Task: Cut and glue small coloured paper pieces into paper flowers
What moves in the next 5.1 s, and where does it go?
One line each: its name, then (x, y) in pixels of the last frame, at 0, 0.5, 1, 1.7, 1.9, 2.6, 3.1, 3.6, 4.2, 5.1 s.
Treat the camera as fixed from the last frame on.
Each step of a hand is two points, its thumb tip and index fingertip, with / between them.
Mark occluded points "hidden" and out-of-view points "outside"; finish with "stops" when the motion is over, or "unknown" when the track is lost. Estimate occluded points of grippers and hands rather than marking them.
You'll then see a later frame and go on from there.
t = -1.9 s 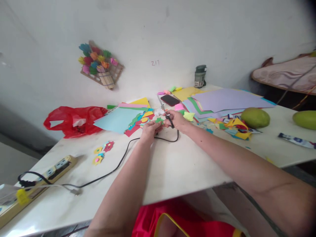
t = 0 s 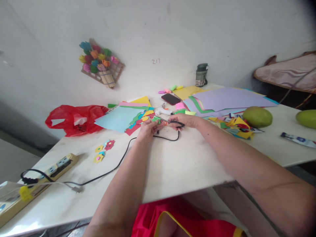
black-handled scissors: (169, 122) (169, 122) (169, 122) (168, 115) (169, 112) (168, 111) (168, 112) (169, 111) (169, 110) (167, 113)
left hand: (159, 121)/(159, 121) (160, 121)/(159, 121) (159, 121)/(158, 121) (159, 120)/(156, 123) (162, 121)/(157, 125) (165, 124)/(160, 127) (164, 124)/(159, 127) (158, 118)/(158, 120) (161, 119)/(161, 120) (160, 122)/(159, 122)
right hand: (167, 128)/(170, 127) (168, 127)/(170, 127) (168, 127)/(171, 127) (165, 123)/(166, 119) (164, 120)/(166, 115) (164, 122)/(164, 115) (166, 121)/(166, 113) (164, 120)/(166, 113) (164, 118)/(165, 111) (164, 119)/(166, 117)

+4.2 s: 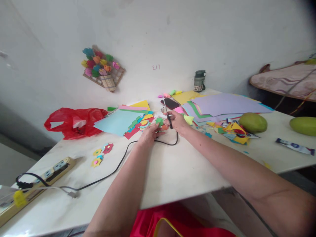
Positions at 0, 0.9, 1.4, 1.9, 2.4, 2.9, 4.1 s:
black-handled scissors: (168, 115) (167, 118) (168, 122) (169, 125) (169, 125) stops
left hand: (160, 123)/(160, 124) (159, 127)/(158, 127) (157, 126)/(155, 128) (156, 124)/(155, 126) (157, 126)/(154, 128) stops
right hand: (163, 122)/(164, 115) (163, 123)/(165, 122) (166, 129)/(170, 129) (168, 130)/(171, 131) (167, 131)/(171, 132) (167, 132)/(170, 132) (166, 133)/(168, 132)

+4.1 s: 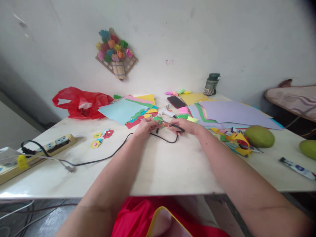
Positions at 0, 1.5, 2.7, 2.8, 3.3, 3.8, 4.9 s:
black-handled scissors: (170, 124) (170, 124) (170, 123) (169, 123) (169, 123) (169, 122) (171, 113)
small green paper flower: (158, 120) (157, 119) (158, 118) (158, 118) (158, 118) (158, 117) (164, 123)
left hand: (160, 121)/(154, 123) (159, 121)/(155, 122) (159, 121)/(159, 121) (159, 121)/(159, 121) (160, 121)/(159, 122) (161, 120)/(160, 121) (165, 126)/(164, 127)
right hand: (167, 130)/(169, 130) (168, 131)/(167, 129) (167, 129)/(167, 127) (167, 129)/(167, 127) (166, 129)/(167, 127) (165, 128)/(167, 128) (166, 122)/(168, 116)

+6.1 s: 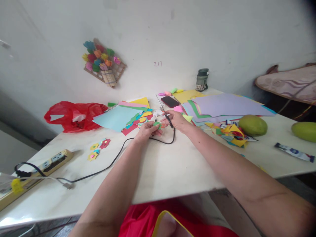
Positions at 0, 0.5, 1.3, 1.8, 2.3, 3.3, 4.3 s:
black-handled scissors: (165, 113) (164, 116) (173, 109) (172, 110) (169, 112) (168, 112) (164, 115)
left hand: (161, 125)/(160, 129) (163, 126)/(160, 129) (159, 124)/(156, 124) (158, 124)/(155, 125) (157, 123)/(157, 124) (158, 123)/(154, 127) (157, 125)/(154, 126)
right hand: (161, 123)/(163, 115) (162, 125)/(161, 117) (174, 115)/(173, 110) (168, 118)/(169, 112) (162, 117)/(165, 114) (162, 117)/(165, 115) (160, 124)/(162, 117)

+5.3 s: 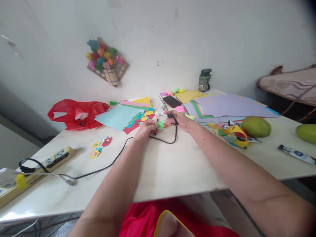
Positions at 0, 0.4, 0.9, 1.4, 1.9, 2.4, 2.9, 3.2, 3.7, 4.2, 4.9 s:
small green paper flower: (160, 125) (161, 126) (161, 127) (161, 126) (161, 125) (160, 124) (158, 122) (147, 118) (147, 117) (148, 118) (149, 119)
left hand: (159, 125)/(155, 125) (160, 126)/(156, 125) (160, 126)/(157, 126) (159, 125)/(156, 126) (160, 125)/(155, 126) (156, 119)/(156, 124) (157, 123)/(153, 124) (149, 118)/(146, 120) (147, 119)/(144, 120) (147, 119)/(145, 120) (150, 120)/(146, 121)

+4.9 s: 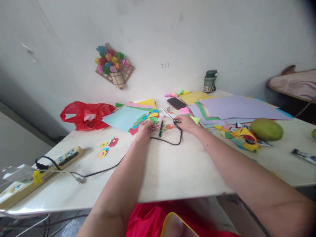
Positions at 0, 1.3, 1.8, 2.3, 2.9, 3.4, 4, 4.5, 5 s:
black-handled scissors: (172, 118) (187, 106) (194, 108) (201, 111) (204, 114) stops
small green paper flower: (154, 120) (157, 122) (163, 124) (165, 125) (168, 127) (168, 127) (169, 128) (176, 133) hidden
left hand: (155, 121)/(151, 123) (158, 120)/(155, 124) (162, 122)/(159, 126) unknown
right hand: (172, 125)/(173, 121) (186, 113)/(185, 111) (195, 112)/(195, 111) (202, 115)/(204, 113) (185, 113)/(184, 114) (170, 126)/(169, 127) (170, 124)/(171, 126) (183, 113)/(181, 113) (165, 131)/(164, 126)

